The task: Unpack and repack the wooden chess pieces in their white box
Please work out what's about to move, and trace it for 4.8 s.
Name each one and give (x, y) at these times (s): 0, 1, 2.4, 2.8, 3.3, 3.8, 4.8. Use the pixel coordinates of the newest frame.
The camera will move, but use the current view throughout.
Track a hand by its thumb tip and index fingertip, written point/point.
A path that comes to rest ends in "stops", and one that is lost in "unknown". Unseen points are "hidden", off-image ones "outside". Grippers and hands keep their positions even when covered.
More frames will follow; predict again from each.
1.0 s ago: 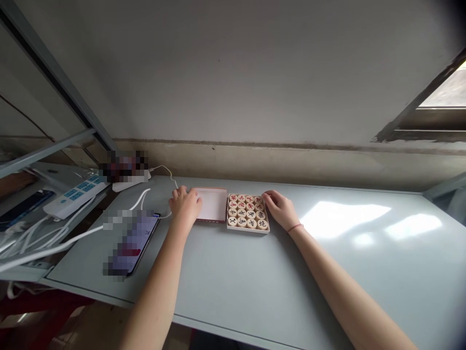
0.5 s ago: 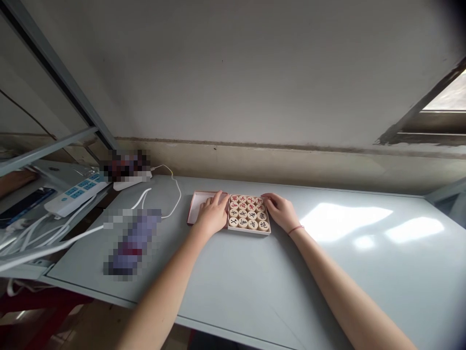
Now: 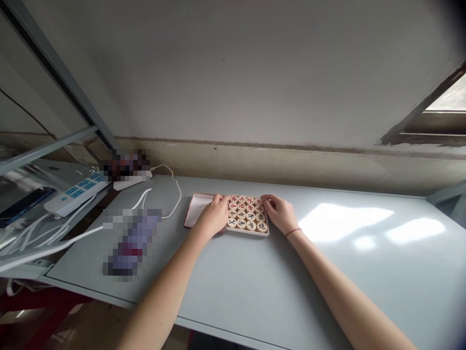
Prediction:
round wooden chess piece: hidden hidden hidden hidden hidden (261, 192) (270, 197)
left hand: (225, 206)/(231, 199) (226, 200)/(224, 201) (228, 200)/(225, 204) (230, 200)/(226, 204) (230, 198)/(230, 200) (239, 199)/(237, 199) (227, 199)/(228, 202)
right hand: (265, 200)/(259, 200) (259, 202)/(253, 199) (260, 202)/(253, 200) (259, 202)/(253, 200) (261, 200)/(255, 196) (260, 199)/(260, 189) (271, 200)/(270, 199)

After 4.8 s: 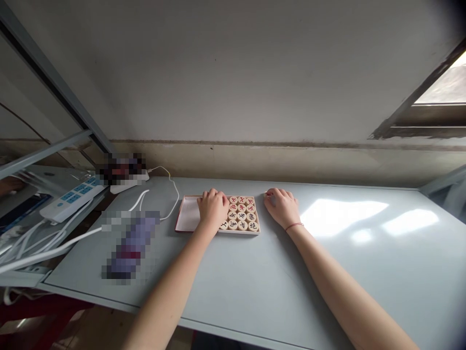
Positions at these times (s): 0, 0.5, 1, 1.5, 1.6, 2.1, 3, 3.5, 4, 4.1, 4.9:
round wooden chess piece: hidden (230, 193) (242, 199) (267, 191) (267, 191) (269, 193) (267, 188) stops
left hand: (224, 199)/(225, 201) (232, 194)/(234, 192) (242, 198)/(241, 196) (222, 192)/(226, 191) (223, 193)/(226, 192) (224, 194)/(228, 194) (221, 194)/(226, 193) (217, 194)/(222, 193) (231, 198)/(229, 204) (233, 198)/(230, 204) (245, 199)/(242, 202)
right hand: (268, 198)/(267, 196) (259, 198)/(257, 189) (251, 203)/(247, 190) (268, 196)/(266, 193) (267, 196)/(266, 194) (270, 197)/(269, 195) (266, 192)/(267, 188) (267, 191)/(269, 186) (256, 195)/(257, 200) (257, 196)/(257, 201) (247, 207)/(244, 197)

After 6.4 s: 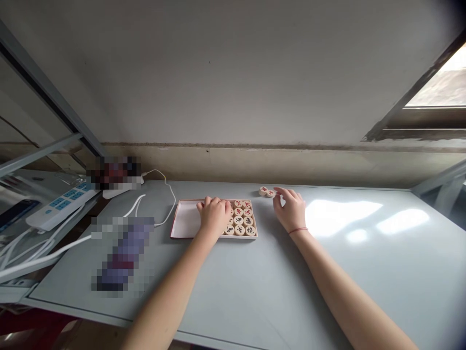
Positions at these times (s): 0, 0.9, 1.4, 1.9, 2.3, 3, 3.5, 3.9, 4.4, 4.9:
round wooden chess piece: hidden (237, 201) (279, 187) (270, 191) stops
round wooden chess piece: hidden hidden hidden hidden hidden hidden (246, 200) (267, 192) (280, 196) (279, 195)
round wooden chess piece: hidden hidden hidden hidden hidden hidden (241, 205) (234, 197) (225, 195) (230, 197)
left hand: (227, 203)/(227, 210) (237, 200)/(241, 201) (230, 199)/(234, 202) (229, 200)/(234, 203) (229, 202)/(230, 207) (240, 202)/(237, 205) (245, 203)/(244, 202) (235, 199)/(236, 193) (230, 199)/(227, 189) (236, 200)/(233, 191)
right hand: (275, 197)/(270, 191) (242, 210)/(240, 201) (277, 191)/(278, 188) (271, 195)/(270, 193) (258, 199)/(256, 195) (252, 202)/(250, 199) (247, 207)/(246, 199) (267, 195)/(270, 187) (279, 198)/(279, 198) (276, 197)/(278, 195)

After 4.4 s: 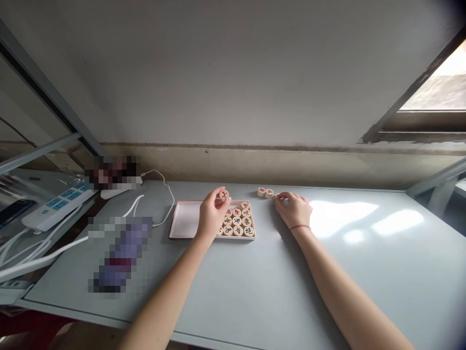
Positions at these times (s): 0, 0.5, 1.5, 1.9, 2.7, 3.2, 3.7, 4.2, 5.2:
round wooden chess piece: (224, 195) (228, 198) (253, 194) (282, 190) (277, 192) stops
round wooden chess piece: hidden hidden hidden hidden hidden hidden (248, 197) (280, 190) (284, 196)
round wooden chess piece: hidden hidden hidden hidden hidden hidden (242, 199) (233, 201) (237, 208)
left hand: (229, 199)/(226, 190) (234, 201)/(232, 192) (241, 210)/(244, 196) (235, 207)/(241, 201) (231, 204)/(235, 203) (245, 203)/(240, 209) (248, 200)/(246, 200) (235, 202)/(234, 197) (242, 212)/(242, 196)
right hand: (277, 199)/(277, 199) (274, 198)/(276, 196) (256, 199)/(254, 195) (282, 191)/(283, 191) (277, 194)/(279, 191) (250, 203)/(249, 205) (251, 206)/(250, 198) (275, 194)/(279, 184) (255, 205)/(252, 201)

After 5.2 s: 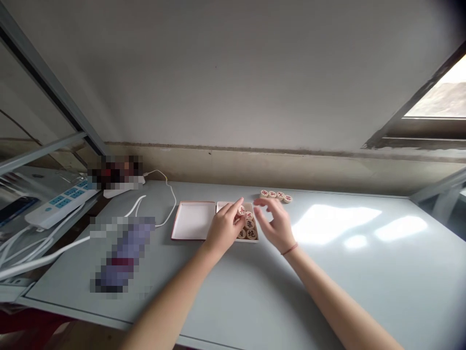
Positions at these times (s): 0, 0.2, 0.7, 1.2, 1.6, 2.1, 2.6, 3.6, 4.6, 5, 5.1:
round wooden chess piece: (241, 210) (242, 213) (297, 193) (289, 197) stops
round wooden chess piece: hidden hidden hidden hidden hidden (220, 213) (231, 208) (264, 203) stops
round wooden chess piece: hidden hidden hidden hidden hidden hidden hidden (219, 211) (237, 208) (244, 211) (257, 203)
left hand: (245, 214)/(246, 198) (242, 216)/(247, 199) (245, 217)/(252, 208) (244, 217)/(252, 214) (225, 205)/(232, 203) (221, 210)/(221, 215) (233, 207)/(233, 208) (219, 210)/(222, 213) (235, 205)/(240, 206) (243, 211)/(247, 208) (241, 211)/(247, 208)
right hand: (258, 208)/(255, 203) (243, 217)/(240, 210) (293, 193)/(296, 191) (288, 201)/(288, 197) (288, 198)/(290, 191) (248, 211)/(246, 217) (248, 216)/(248, 206) (266, 207)/(262, 204) (244, 219)/(243, 209) (248, 215)/(245, 209) (258, 208)/(258, 201)

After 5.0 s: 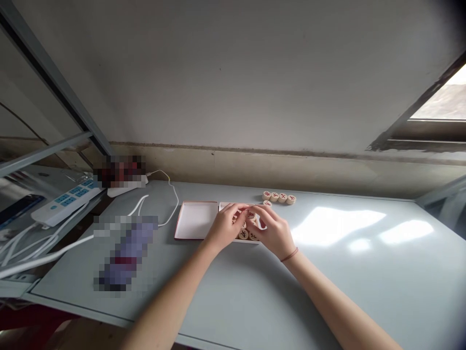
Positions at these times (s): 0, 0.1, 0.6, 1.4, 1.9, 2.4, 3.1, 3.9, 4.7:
round wooden chess piece: (247, 211) (260, 204) (267, 201) stops
left hand: (246, 211)/(251, 209) (245, 211)/(250, 208) (235, 208)/(241, 208) (230, 209)/(230, 212) (236, 215)/(234, 218) (233, 214)/(236, 213) (238, 212)/(240, 212) (242, 211)/(245, 211) (243, 208)/(245, 211)
right hand: (252, 216)/(248, 210) (261, 209)/(261, 201) (268, 204)/(267, 201) (267, 205)/(268, 202) (254, 212)/(254, 206) (248, 215)/(239, 208) (251, 214)/(244, 212) (249, 216)/(243, 216) (250, 217)/(244, 217)

